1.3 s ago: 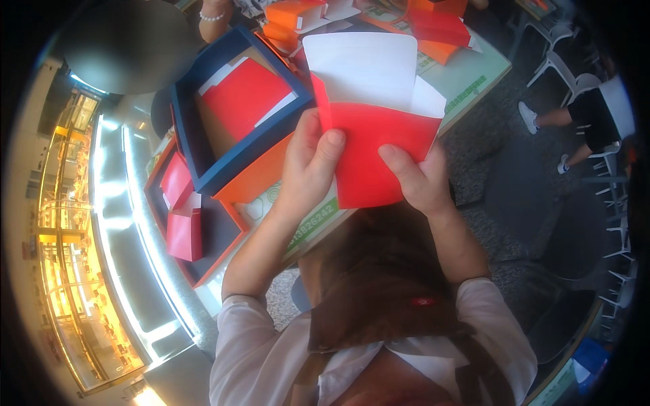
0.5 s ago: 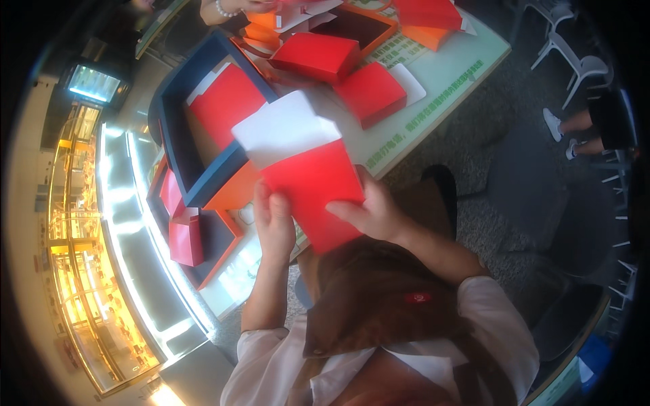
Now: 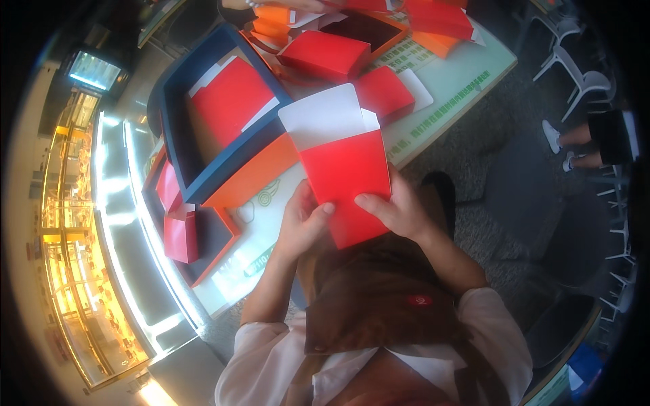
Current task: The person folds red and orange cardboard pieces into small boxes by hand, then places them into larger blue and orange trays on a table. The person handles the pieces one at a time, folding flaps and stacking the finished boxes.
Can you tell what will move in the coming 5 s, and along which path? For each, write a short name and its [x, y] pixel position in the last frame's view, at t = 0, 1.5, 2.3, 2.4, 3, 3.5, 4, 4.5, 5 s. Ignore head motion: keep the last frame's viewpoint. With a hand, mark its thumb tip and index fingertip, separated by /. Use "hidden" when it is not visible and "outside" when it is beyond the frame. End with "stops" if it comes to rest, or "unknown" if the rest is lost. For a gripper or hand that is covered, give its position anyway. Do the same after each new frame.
red cardboard box with open white flap: [345, 178] [322, 194] [321, 195] [322, 194] [326, 170] [413, 66] stops
folded red cardboard box: [324, 56] [394, 42] [340, 73] stops
red carton with colourful printed panel: [232, 99] [232, 99] [232, 99] [232, 99] [232, 99] [232, 99] [232, 99] [232, 99] [221, 89]
left hand: [333, 203]/[328, 176] [317, 222]/[312, 192] [315, 221]/[312, 195] [315, 222]/[312, 195] [332, 236]/[337, 192] [208, 236]/[210, 212] [183, 131]/[185, 126] [204, 118]/[210, 107] [178, 85]/[182, 90]
right hand: [360, 198]/[360, 161] [431, 70]/[416, 52] [376, 103]/[389, 69] [386, 116]/[398, 83] [416, 182]/[413, 147] [465, 71]/[456, 67] [468, 73]/[452, 70] [480, 70]/[459, 68] [463, 70]/[446, 69]

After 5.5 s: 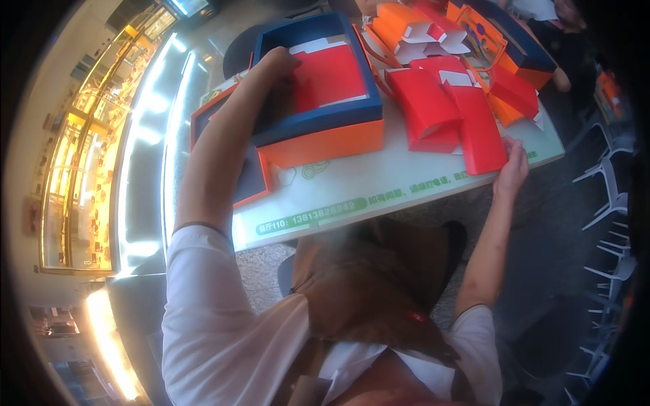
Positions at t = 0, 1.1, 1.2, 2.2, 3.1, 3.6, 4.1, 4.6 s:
red carton with colourful printed panel: [327, 76] [257, 33] [256, 34] [428, 95] [464, 161] [403, 237] [403, 255] [426, 233]
left hand: [298, 63]/[295, 68] [218, 27]/[226, 30] [218, 26]/[228, 29] [370, 93]/[381, 88] [409, 203]/[415, 163] [371, 243]/[417, 159] [363, 292]/[404, 183] [384, 285]/[397, 189]
right hand: [519, 143]/[509, 137] [542, 154]/[532, 147] [544, 154]/[534, 146] [436, 141]/[462, 114] [442, 181]/[448, 154] [399, 274]/[398, 244] [402, 288]/[417, 254] [409, 247]/[419, 225]

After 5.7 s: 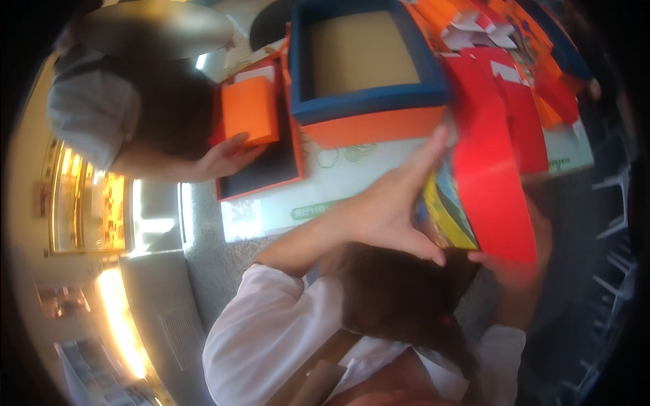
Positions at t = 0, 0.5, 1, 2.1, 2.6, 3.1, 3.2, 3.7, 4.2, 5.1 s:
red carton with colourful printed panel: [479, 193] [443, 155] [444, 124] [426, 147] [421, 157] [421, 161] [422, 161] [428, 155] stops
left hand: [432, 262]/[435, 125] [428, 219]/[399, 92] [437, 180]/[416, 77] [401, 150]/[439, 106] [397, 139]/[446, 114] [385, 123]/[440, 105] [383, 125]/[439, 107] [386, 113]/[432, 112] [390, 112]/[434, 115] [392, 111]/[434, 115]
right hand: [466, 250]/[494, 191] [453, 202]/[470, 116] [449, 165]/[459, 110] [488, 162]/[479, 94] [483, 163]/[476, 119] [493, 154]/[483, 138] [491, 153]/[482, 137] [499, 150]/[495, 131] [508, 153]/[505, 131] unknown

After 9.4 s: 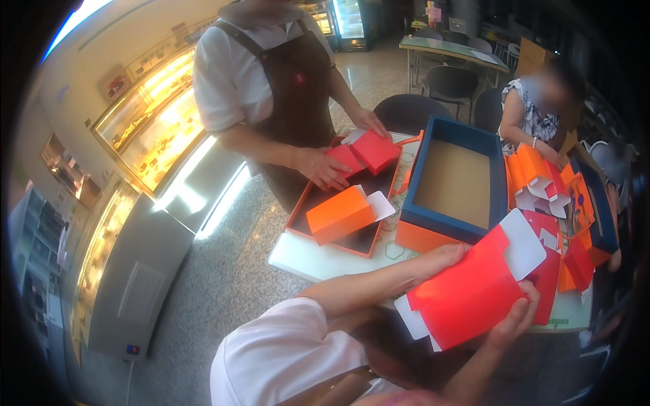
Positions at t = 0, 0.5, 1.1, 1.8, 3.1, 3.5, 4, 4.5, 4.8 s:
red carton with colourful printed panel: [469, 289] [468, 293] [466, 297] [466, 296] [473, 297] [488, 291] [487, 299] [485, 291] [492, 296]
left hand: [464, 245]/[487, 259] [465, 248]/[488, 261] [466, 251]/[488, 265] [467, 251]/[488, 264] [477, 269]/[476, 264] [470, 300]/[478, 251] [453, 322]/[472, 253] [474, 293]/[489, 246] [493, 280]/[489, 260]
right hand: [523, 302]/[519, 287] [517, 304]/[515, 285] [519, 304]/[510, 294] [519, 303]/[511, 294] [519, 308]/[515, 299] [512, 305]/[514, 297] [487, 311]/[509, 309] [490, 297]/[511, 291] [500, 304]/[523, 297]

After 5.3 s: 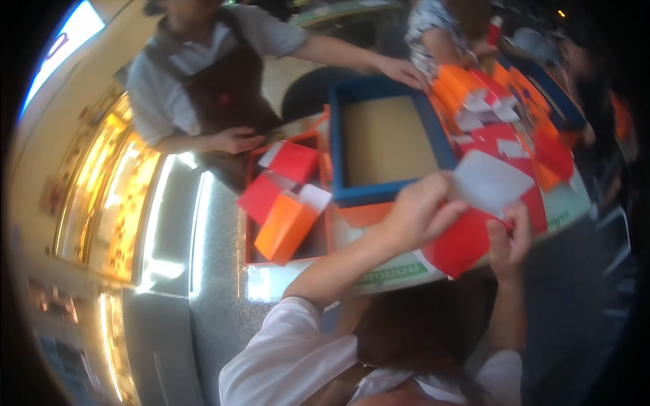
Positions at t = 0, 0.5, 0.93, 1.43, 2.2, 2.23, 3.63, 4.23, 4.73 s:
red carton with colourful printed panel: [472, 223] [464, 214] [465, 235] [460, 243] [464, 253] [464, 253] [465, 233] [459, 229] [456, 227]
left hand: [462, 206]/[447, 200] [455, 194]/[444, 191] [455, 211]/[443, 205] [460, 221]/[446, 211] [467, 238]/[453, 224] [467, 238]/[454, 224] [460, 220]/[459, 158] [455, 210]/[455, 172] [452, 199]/[456, 172]
right hand: [490, 218]/[503, 219] [497, 219]/[510, 194] [547, 181]/[528, 175] [503, 207]/[493, 203] [489, 202]/[490, 211] [489, 202]/[490, 211] [500, 225]/[496, 205] [494, 220]/[486, 198] [484, 223]/[481, 201]

